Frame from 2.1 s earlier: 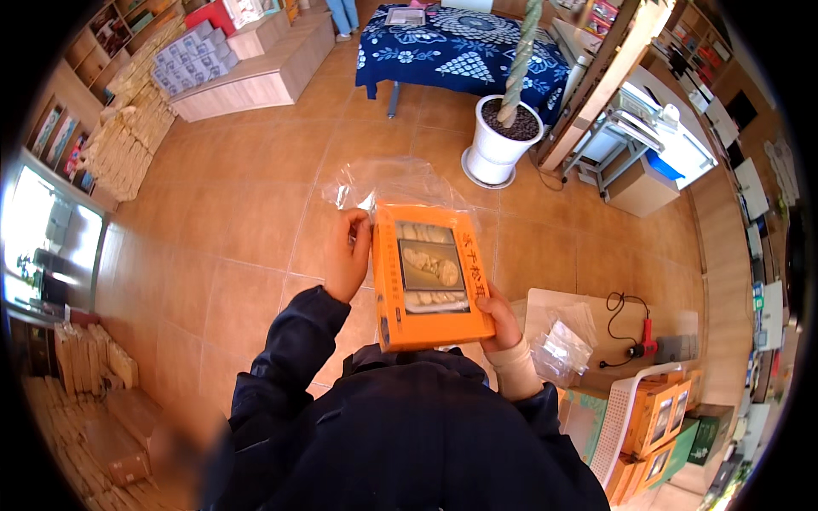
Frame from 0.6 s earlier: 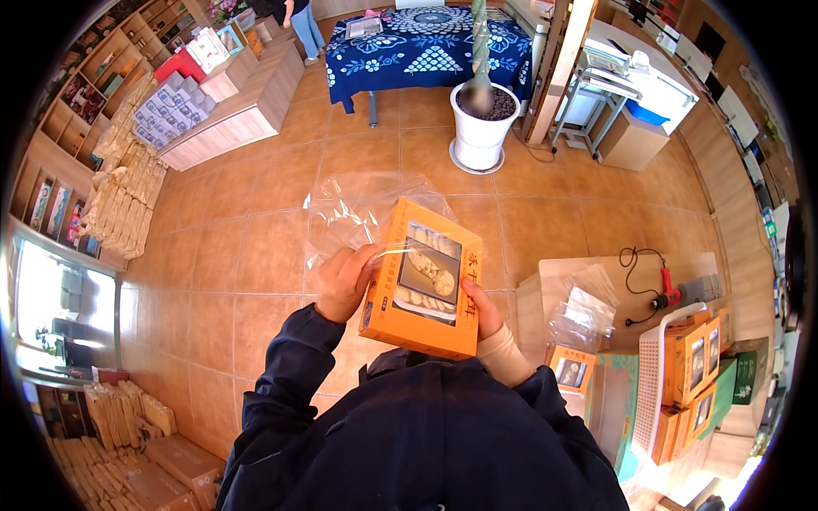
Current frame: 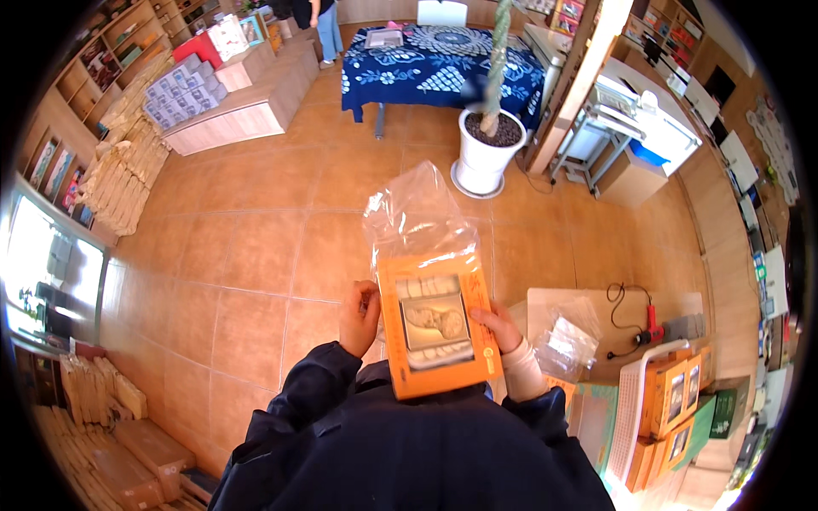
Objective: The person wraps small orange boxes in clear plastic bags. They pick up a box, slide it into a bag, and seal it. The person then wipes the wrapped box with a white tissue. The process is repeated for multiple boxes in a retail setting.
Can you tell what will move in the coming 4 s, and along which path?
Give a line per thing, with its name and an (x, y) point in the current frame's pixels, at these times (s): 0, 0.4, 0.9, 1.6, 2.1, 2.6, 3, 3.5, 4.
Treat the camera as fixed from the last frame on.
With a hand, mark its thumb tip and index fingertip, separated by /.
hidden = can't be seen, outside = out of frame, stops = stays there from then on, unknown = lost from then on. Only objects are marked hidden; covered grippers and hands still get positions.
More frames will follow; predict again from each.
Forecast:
orange window box: (436, 324) (445, 320) (463, 284) (449, 320) (412, 323) (416, 330) (421, 330) (416, 336) (443, 317)
clear plastic bag: (422, 224) (388, 258) (400, 280) (379, 289) (399, 261) (402, 259) (394, 261) (398, 266) (397, 279)
clear plastic bag: hidden hidden hidden hidden hidden hidden (320, 276) (317, 272) (321, 300)
left hand: (376, 293)/(375, 289) (357, 268)/(356, 266) (373, 287)/(375, 282) (357, 256)/(357, 256) (361, 244)/(358, 246) (358, 243)/(355, 244) (364, 247)/(358, 248) (376, 251)/(363, 254) (381, 263)/(377, 264)
right hand: (476, 311)/(464, 299) (482, 314)/(461, 309) (501, 297)/(483, 288) (479, 313)/(458, 313) (443, 308)/(421, 309) (447, 326)/(425, 328) (452, 327)/(433, 325) (446, 329)/(426, 331) (477, 322)/(458, 316)

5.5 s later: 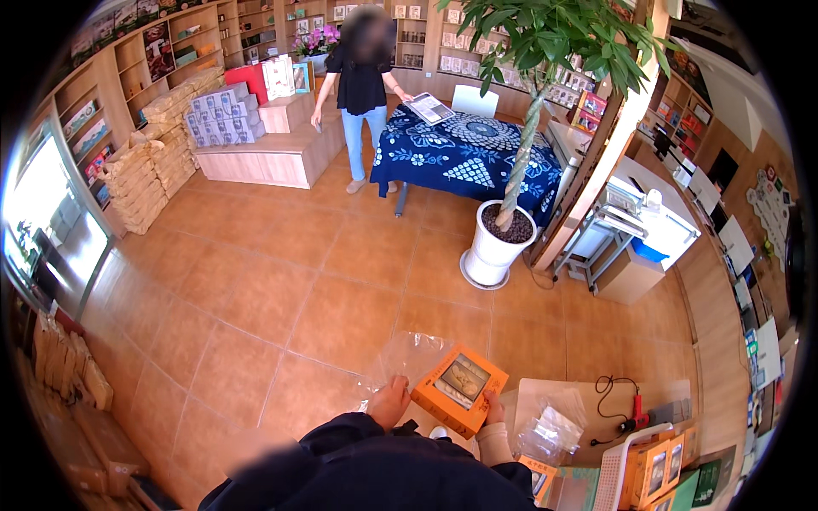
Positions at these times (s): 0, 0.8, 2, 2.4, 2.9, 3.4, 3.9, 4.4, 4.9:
orange window box: (460, 387) (460, 390) (466, 379) (466, 376) (466, 377) (464, 370) (441, 412) (440, 409) (434, 410)
clear plastic bag: (413, 356) (423, 364) (440, 348) (430, 340) (431, 337) (450, 321) (458, 352) (457, 362) (450, 353)
clear plastic bag: (367, 390) (360, 408) (417, 411) (369, 390) (386, 404) (403, 416) (372, 411) (368, 418) (357, 424)
left hand: (407, 391)/(404, 383) (410, 394)/(407, 390) (416, 376)/(414, 377) (414, 376)/(413, 373) (415, 377)/(414, 374) (412, 364)/(407, 371) (404, 377)/(394, 376) (404, 375)/(410, 380) (392, 391)/(390, 399)
right hand: (488, 392)/(481, 389) (488, 394)/(481, 392) (493, 391)/(482, 388) (491, 389)/(484, 386) (492, 389)/(485, 386) (474, 397)/(477, 389) (492, 381)/(493, 369) (495, 394)/(485, 385) (476, 414)/(467, 406)

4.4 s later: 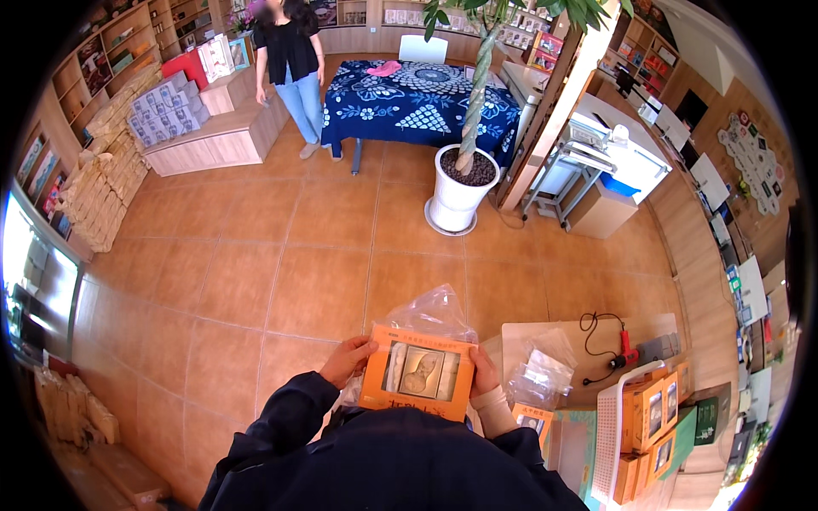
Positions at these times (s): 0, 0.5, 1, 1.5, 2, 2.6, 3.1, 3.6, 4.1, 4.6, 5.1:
orange window box: (419, 372) (413, 373) (412, 373) (416, 377) (410, 318) (408, 335) (408, 345) (406, 356) (410, 364) (418, 362) (407, 357)
clear plastic bag: (428, 319) (416, 310) (410, 310) (416, 333) (397, 284) (404, 321) (407, 335) (410, 352) (414, 363) (438, 364) (457, 363)
clear plastic bag: (348, 393) (338, 402) (344, 396) (339, 420) (364, 377) (370, 401) (343, 368) (354, 383) (359, 386) (346, 382) (365, 385)
left hand: (375, 342)/(382, 346) (366, 361)/(367, 369) (362, 351)/(367, 361) (375, 390)/(378, 394) (370, 322)/(377, 325) (371, 363)/(374, 376) (416, 368)/(408, 367) (414, 373)/(412, 369) (407, 373)/(405, 375) (403, 369)/(401, 371) (432, 377)/(431, 377)
right hand: (474, 348)/(462, 339) (458, 372)/(447, 364) (460, 372)/(450, 360) (459, 386)/(451, 381) (461, 360)/(446, 356) (439, 352)/(430, 356) (428, 365)/(436, 369) (419, 371)/(436, 369) (433, 368)/(429, 372) (454, 355)/(452, 363) (502, 367)/(495, 360)

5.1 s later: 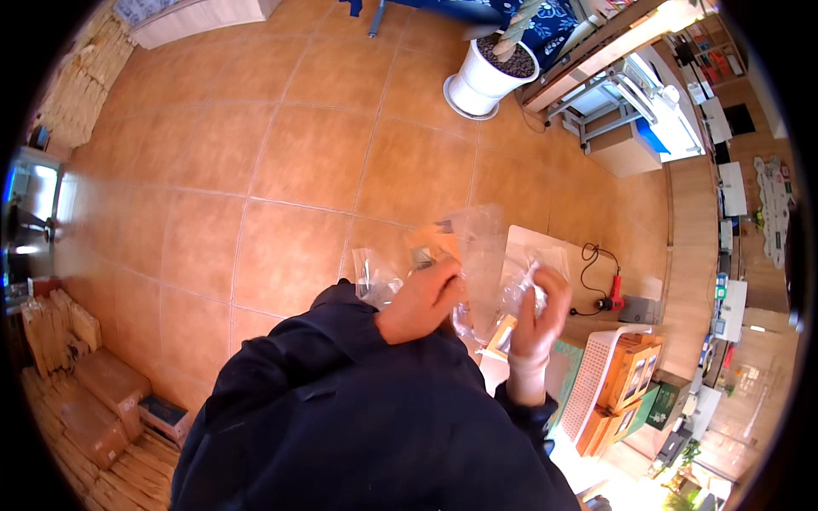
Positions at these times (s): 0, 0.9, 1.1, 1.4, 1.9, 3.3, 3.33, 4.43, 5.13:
orange window box: (435, 249) (498, 318) (494, 319) (490, 326) (479, 365) (505, 348) (509, 344) (522, 344) (522, 344)
clear plastic bag: (476, 262) (539, 363) (528, 364) (535, 368) (544, 314) (544, 314) (544, 314) hidden hidden
clear plastic bag: (376, 277) (442, 296) (454, 302) (459, 312) (473, 316) (468, 300) (469, 298) (617, 321) (615, 339)
left hand: (462, 281)/(460, 281) (489, 301)/(482, 287) (494, 309)/(484, 305) (490, 318)/(479, 314) (485, 360)/(475, 360) (481, 311)/(480, 315) (481, 308)/(480, 312) (627, 265)/(609, 281) (644, 317)/(641, 317)
right hand: (543, 289)/(539, 278) (529, 364)/(521, 355) (520, 376)/(512, 376) (529, 391)/(528, 391) (481, 394)/(477, 389) (517, 358)/(521, 355) (519, 355)/(526, 352) (608, 346)/(609, 341) (595, 386)/(591, 372)

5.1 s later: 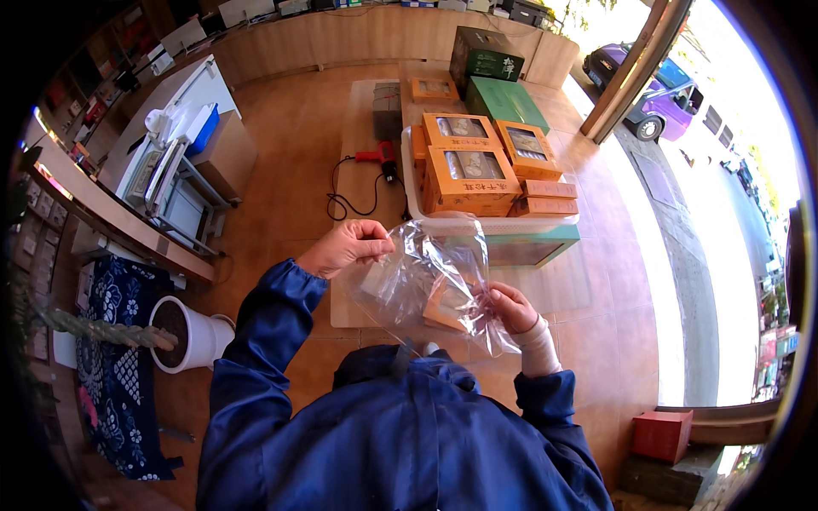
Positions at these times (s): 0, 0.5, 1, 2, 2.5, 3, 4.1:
orange window box: (472, 174) (472, 174) (472, 174) (472, 174) (472, 174) (469, 176) (462, 268)
clear plastic bag: (428, 284) (381, 272) (339, 192) (417, 288) (419, 287) (413, 294) (425, 339)
left hand: (390, 246)/(390, 248) (363, 242)/(353, 241) (220, 138)/(235, 145) (379, 282)/(374, 286) (372, 266)/(378, 267) (376, 266)/(388, 266) (422, 308)/(416, 290)
right hand: (493, 293)/(475, 292) (471, 269)/(470, 254) (440, 261)/(413, 253) (416, 269)/(424, 265) (466, 222)/(455, 225) (493, 192)/(481, 205) (421, 281)/(420, 237)

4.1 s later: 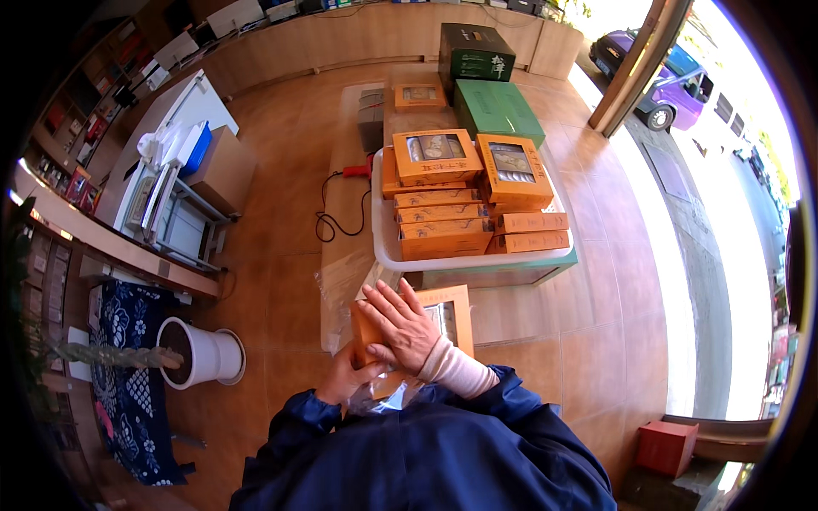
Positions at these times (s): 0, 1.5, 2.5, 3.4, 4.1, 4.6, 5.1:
orange window box: (415, 330) (389, 328) (372, 366) (240, 411) (161, 273) (156, 215) (147, 187)
clear plastic bag: (383, 393) (356, 390) (370, 410) (265, 462) (170, 320) (156, 250) (150, 213)
left hand: (380, 364)/(377, 343) (357, 356)/(354, 336) (368, 396)/(355, 382) (243, 439)/(243, 429) (153, 305)/(162, 300) (146, 239)/(154, 239) (140, 211)/(145, 212)
right hand: (372, 344)/(370, 298) (418, 275)/(411, 251) (347, 322)/(341, 320) (220, 358)/(222, 352) (206, 215)/(208, 210) (173, 160)/(173, 155) (162, 139)/(162, 127)

